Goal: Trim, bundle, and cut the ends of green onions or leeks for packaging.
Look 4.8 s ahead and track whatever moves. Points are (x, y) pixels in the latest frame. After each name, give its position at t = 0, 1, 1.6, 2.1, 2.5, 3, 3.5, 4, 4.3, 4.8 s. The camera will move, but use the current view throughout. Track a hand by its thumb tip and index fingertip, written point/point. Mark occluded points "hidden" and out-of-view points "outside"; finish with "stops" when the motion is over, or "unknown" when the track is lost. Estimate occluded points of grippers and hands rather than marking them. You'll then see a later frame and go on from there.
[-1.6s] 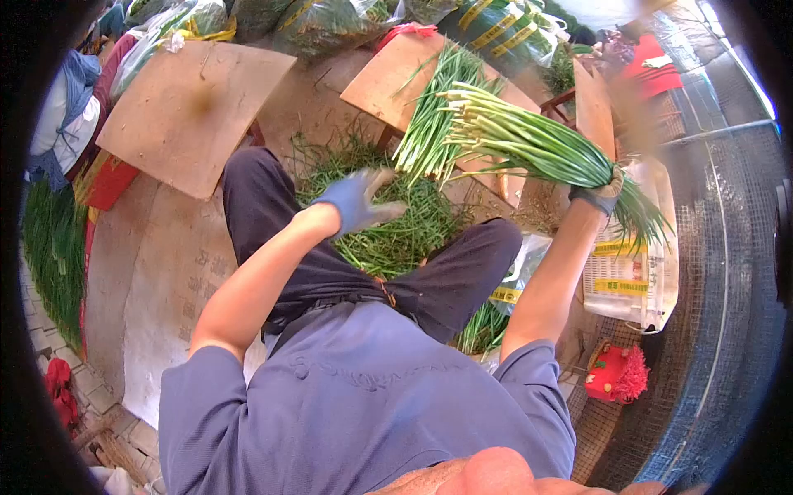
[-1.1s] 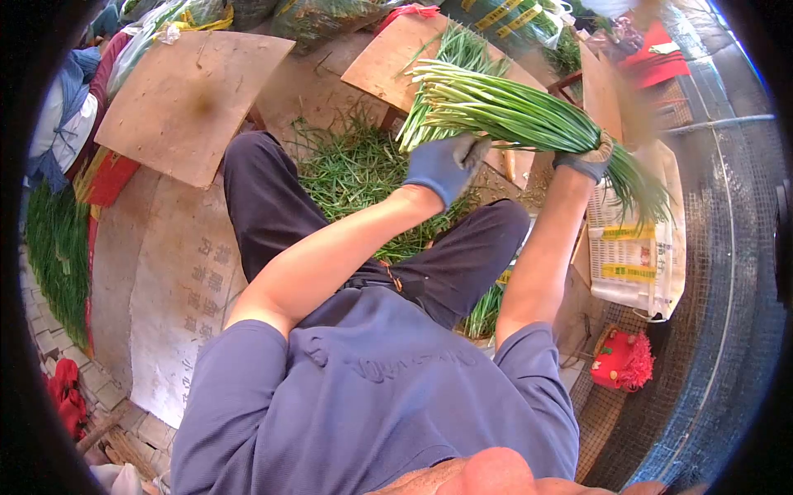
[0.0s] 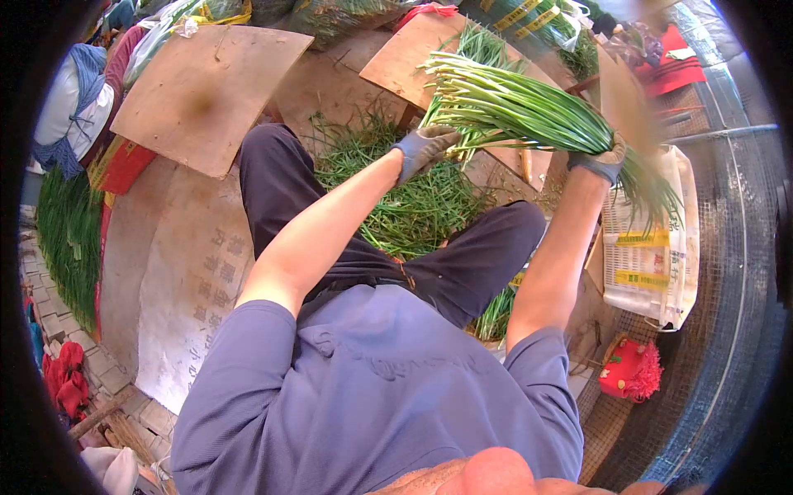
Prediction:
bunch of green onions: (533, 111) (541, 125) (520, 138) (522, 183) (531, 202) (549, 211) (552, 215) stops
left hand: (456, 131)/(455, 135) (390, 220)/(382, 203) (433, 148)/(446, 142) (471, 207)/(494, 193) (449, 221)/(441, 215) (421, 218)/(418, 207) (430, 203)/(432, 194) (481, 209)/(476, 202) (484, 225)/(477, 232) (506, 203)/(503, 219)
right hand: (616, 131)/(607, 111) (624, 143)/(616, 121) (612, 152)/(600, 132) (609, 160)/(601, 140) (633, 177)/(619, 177) (651, 193)/(639, 181) (657, 194)/(649, 170) (655, 193)/(649, 160) (657, 196)/(652, 162) (652, 196)/(645, 165)

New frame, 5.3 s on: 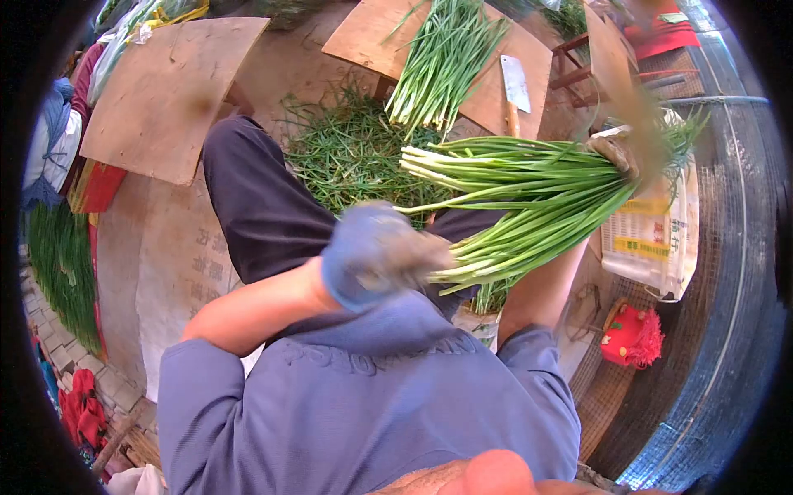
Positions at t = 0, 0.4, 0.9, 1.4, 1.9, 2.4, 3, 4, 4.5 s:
bunch of green onions: (551, 196) (549, 199) (561, 218) (567, 236) (572, 240) (574, 229) (526, 123) (430, 117) (376, 87)
left hand: (437, 261)/(449, 246) (414, 160)/(426, 135) (434, 215)/(437, 205) (445, 206)/(445, 191) (459, 212)/(459, 194) (404, 150)/(396, 152) (329, 140)/(327, 143) outside outside
right hand: (659, 182)/(642, 177) (665, 179)/(646, 175) (675, 197)/(666, 182) (687, 220)/(697, 209) (694, 225)/(707, 213) (679, 181)/(678, 162) (614, 92)/(605, 88) outside (573, 209)/(568, 179)

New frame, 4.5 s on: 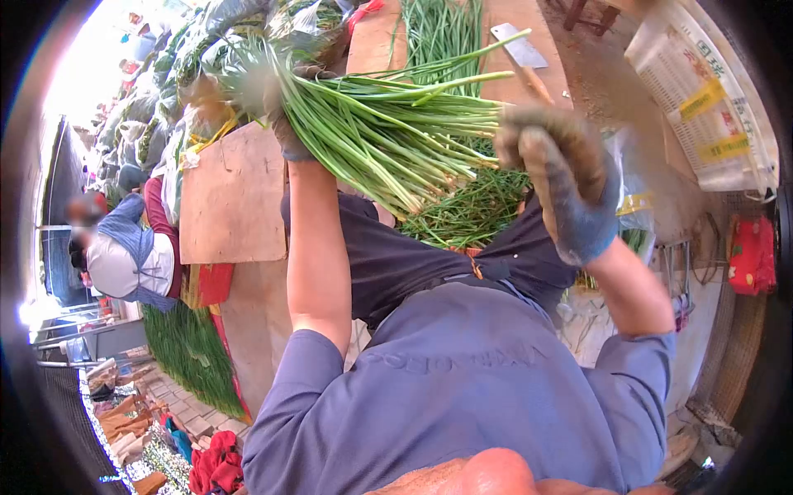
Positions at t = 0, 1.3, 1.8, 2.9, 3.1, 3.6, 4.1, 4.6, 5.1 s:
bunch of green onions: (365, 130) (328, 135) (323, 139) (333, 121) (330, 119) (339, 121) (344, 121) (346, 113) (313, 108)
left hand: (267, 86)/(299, 72) (245, 118)/(264, 105) (248, 113)/(267, 105) (254, 120)/(275, 102) (250, 121)/(267, 104) (259, 119)/(276, 101) (256, 116)/(279, 94) (261, 111)/(286, 96) (237, 107)/(260, 88)
right hand: (527, 145)/(509, 119) (493, 156)/(489, 176) (420, 116)/(413, 134) (443, 133)/(435, 146) (511, 138)/(497, 159) (427, 142)/(413, 142) (437, 151)/(429, 159) (491, 136)/(481, 149) (530, 187)/(539, 182)

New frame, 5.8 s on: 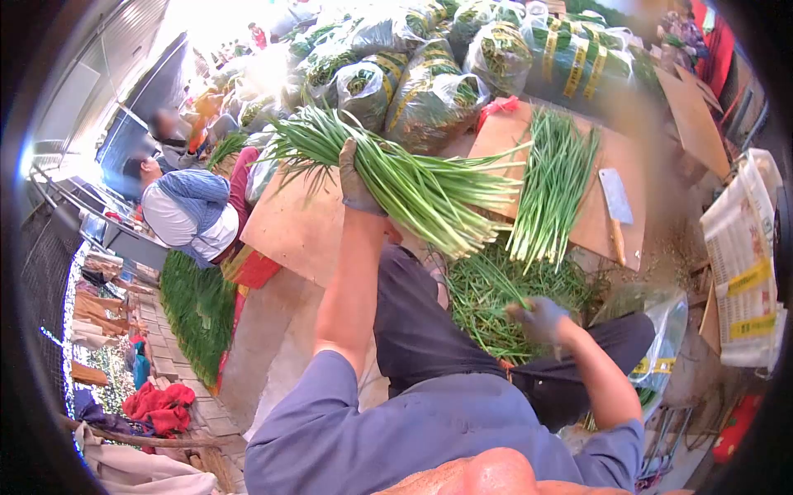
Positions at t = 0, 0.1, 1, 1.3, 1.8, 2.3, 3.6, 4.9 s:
bunch of green onions: (396, 179) (395, 176) (539, 183) (553, 187) hidden hidden hidden hidden
pile of trimmed green onions: (553, 186) (553, 186) (553, 186) (579, 185) (555, 182) (548, 186) (558, 178) (539, 164)
left hand: (352, 141)/(367, 137) (344, 129)/(359, 128) (555, 145)/(553, 153) (560, 140)/(539, 131) (541, 209)/(519, 184) (526, 205)/(502, 191) (544, 209)/(522, 172) (543, 217)/(545, 189)
right hand: (512, 311)/(515, 320) (554, 309)/(547, 313) (572, 220)/(576, 213) (582, 215)/(588, 208) (556, 218)/(588, 203) (558, 235)/(584, 221) (543, 224)/(547, 223) (532, 110)/(538, 111)

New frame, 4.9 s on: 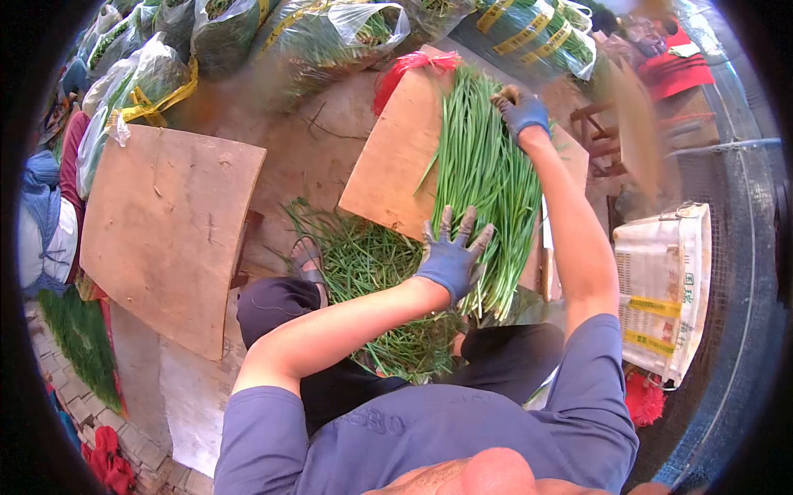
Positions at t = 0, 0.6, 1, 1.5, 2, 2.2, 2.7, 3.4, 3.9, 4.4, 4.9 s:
pile of trimmed green onions: (487, 186) (484, 188) (484, 187) (490, 202) (484, 196) (482, 190) (481, 177) (489, 220) (489, 232) (490, 232) (485, 217)
left hand: (481, 266)/(490, 227) (480, 267)/(490, 227) (481, 267)/(490, 228) (482, 260)/(489, 218) (482, 192)/(475, 158) (481, 189)/(475, 155) (481, 189)/(475, 154) (430, 211)/(409, 185) (475, 246)/(443, 197) (431, 271)/(407, 270) (419, 281)/(418, 284)
right hand: (493, 95)/(499, 98) (478, 127)/(473, 118) (534, 64)/(535, 66) (465, 377)/(467, 360) (481, 149)/(484, 146) (470, 109)/(473, 98) (532, 56)/(528, 58) (542, 289)/(547, 278) (459, 335)/(454, 325) (451, 309)/(440, 314) (437, 292)/(439, 285)

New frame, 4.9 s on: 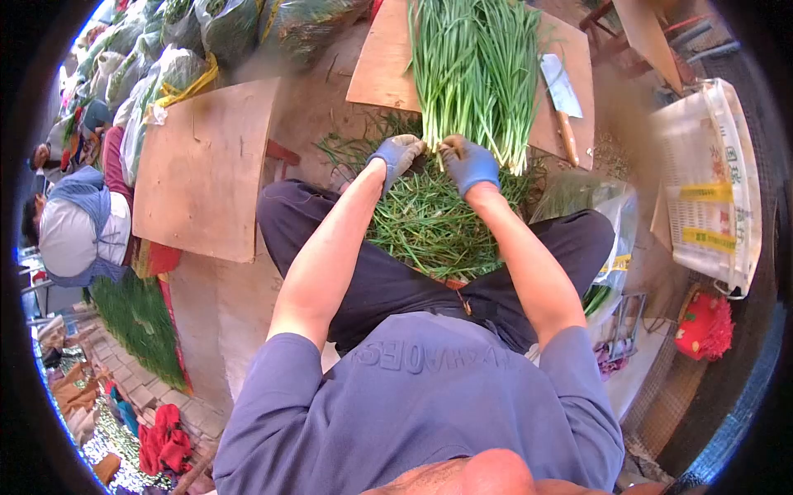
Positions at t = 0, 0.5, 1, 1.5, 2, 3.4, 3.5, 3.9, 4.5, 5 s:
pile of trimmed green onions: (475, 77) (476, 77) (485, 83) (495, 61) (566, 104) stops
clear plastic bag of green onions with yellow tape: (610, 229) (610, 229) (610, 229) (610, 229) (610, 229) (584, 247) (584, 250) stops
left hand: (425, 144)/(427, 149) (448, 131)/(426, 137) (427, 102)/(409, 99) (480, 108)/(458, 80) (607, 214)/(607, 202) (686, 249)/(672, 246) (682, 255)/(669, 252) (684, 252)/(669, 252) (673, 245)/(663, 249) (665, 245)/(656, 253)
right hand: (443, 148)/(446, 144) (446, 150)/(449, 150) (515, 193)/(514, 196) (487, 120)/(492, 102) (594, 301)/(595, 296) (591, 292)/(611, 289) (593, 292)/(612, 291) (621, 291)/(629, 283) (593, 300)/(605, 300) (606, 299)/(608, 290)

